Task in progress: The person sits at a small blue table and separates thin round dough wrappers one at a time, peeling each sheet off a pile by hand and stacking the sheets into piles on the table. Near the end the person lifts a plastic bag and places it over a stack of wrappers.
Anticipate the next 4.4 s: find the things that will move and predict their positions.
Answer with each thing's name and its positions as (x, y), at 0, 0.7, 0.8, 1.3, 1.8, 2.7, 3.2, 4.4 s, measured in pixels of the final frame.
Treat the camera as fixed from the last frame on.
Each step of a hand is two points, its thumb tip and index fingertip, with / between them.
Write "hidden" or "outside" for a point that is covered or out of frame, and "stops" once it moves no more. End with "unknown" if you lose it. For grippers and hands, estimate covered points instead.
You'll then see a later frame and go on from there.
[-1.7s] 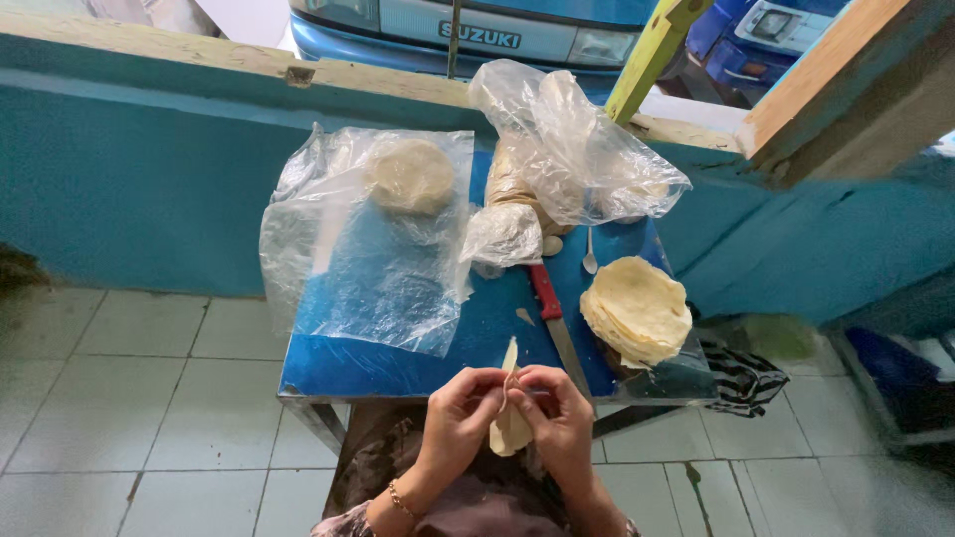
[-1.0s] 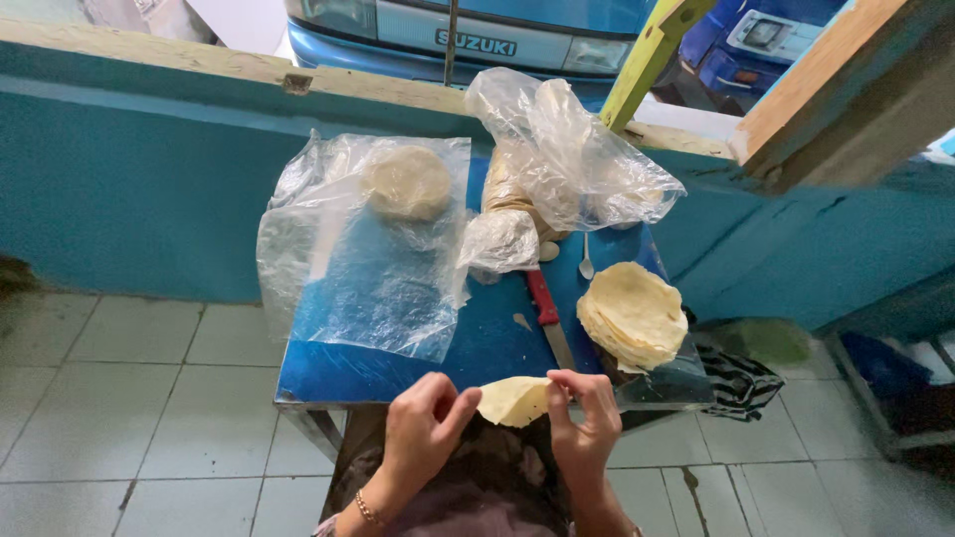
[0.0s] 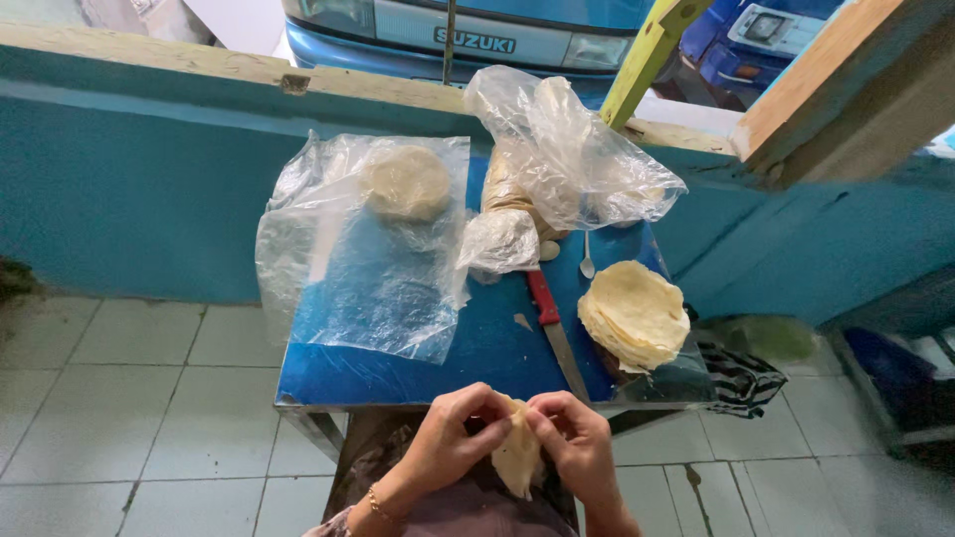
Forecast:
thin round dough wrapper: (518, 447) (512, 438) (512, 442) (523, 444) (511, 436) (507, 427) (534, 426) (561, 403)
thin round dough wrapper: (513, 445) (507, 438) (508, 442) (519, 441) (506, 436) (502, 427) (489, 406) (510, 399)
left hand: (508, 421)/(504, 413) (511, 417)/(508, 411) (511, 418)/(509, 413) (520, 419)/(510, 406) (501, 406)/(504, 402) (507, 399)/(506, 402) (465, 375)/(470, 378) (491, 384)/(498, 376)
right hand: (534, 415)/(532, 412) (523, 424)/(527, 401) (515, 413)/(525, 401) (530, 406)/(528, 406) (529, 398)/(533, 397) (522, 397)/(522, 392) (556, 386)/(556, 387) (596, 374)/(591, 374)

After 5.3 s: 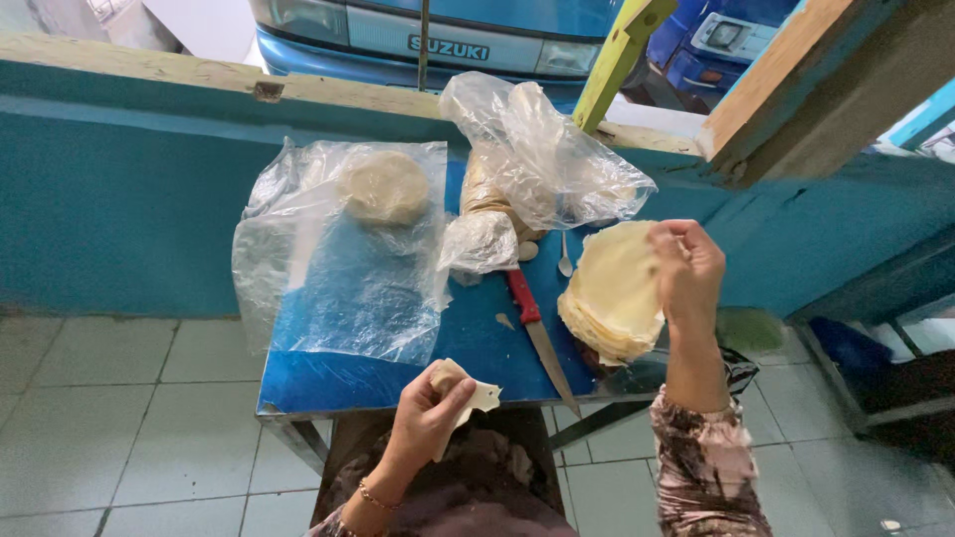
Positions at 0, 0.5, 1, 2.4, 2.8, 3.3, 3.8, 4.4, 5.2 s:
thin round dough wrapper: (619, 279) (614, 297) (612, 297) hidden hidden hidden hidden hidden hidden
thin round dough wrapper: (466, 397) (461, 396) (534, 369) (618, 304) stops
large clear plastic bag: (348, 254) (348, 254) (348, 254) (348, 254) (348, 254) (348, 254) (355, 243) (353, 268) (396, 270)
left hand: (468, 383)/(464, 393) (467, 380)/(463, 391) (555, 369)/(558, 361) (581, 316)/(592, 315) (595, 345)/(606, 310) (385, 356)/(394, 296) (407, 319)/(401, 320) (429, 239)/(418, 236) (301, 168)/(258, 169)
right hand: (661, 235)/(654, 237) (648, 293)/(662, 274) (626, 332)/(615, 310) (651, 335)/(650, 328) (649, 363)/(634, 331) (564, 366)/(563, 351) (451, 388)/(440, 370) (442, 337)/(432, 320) (363, 219)/(360, 195)

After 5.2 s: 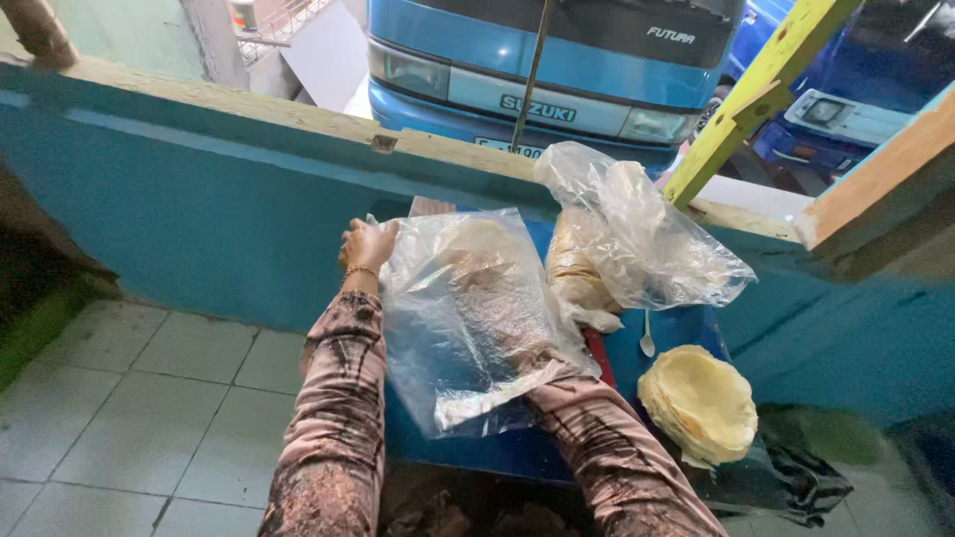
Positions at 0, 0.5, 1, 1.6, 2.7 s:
large clear plastic bag: (470, 318) (450, 264) (440, 271) (267, 367) (480, 216)
thick stack of round dough wrappers: (482, 257) (445, 278) (501, 341) (509, 381) (470, 388)
left hand: (401, 214)/(364, 211) (392, 52)/(365, 65) (333, 166)/(325, 182) (249, 342)/(250, 356) (479, 281)/(488, 256)
right hand: (450, 268)/(451, 246) (496, 303)/(496, 280) (555, 362)/(540, 341) (555, 388)/(549, 365) (490, 446)/(472, 421)

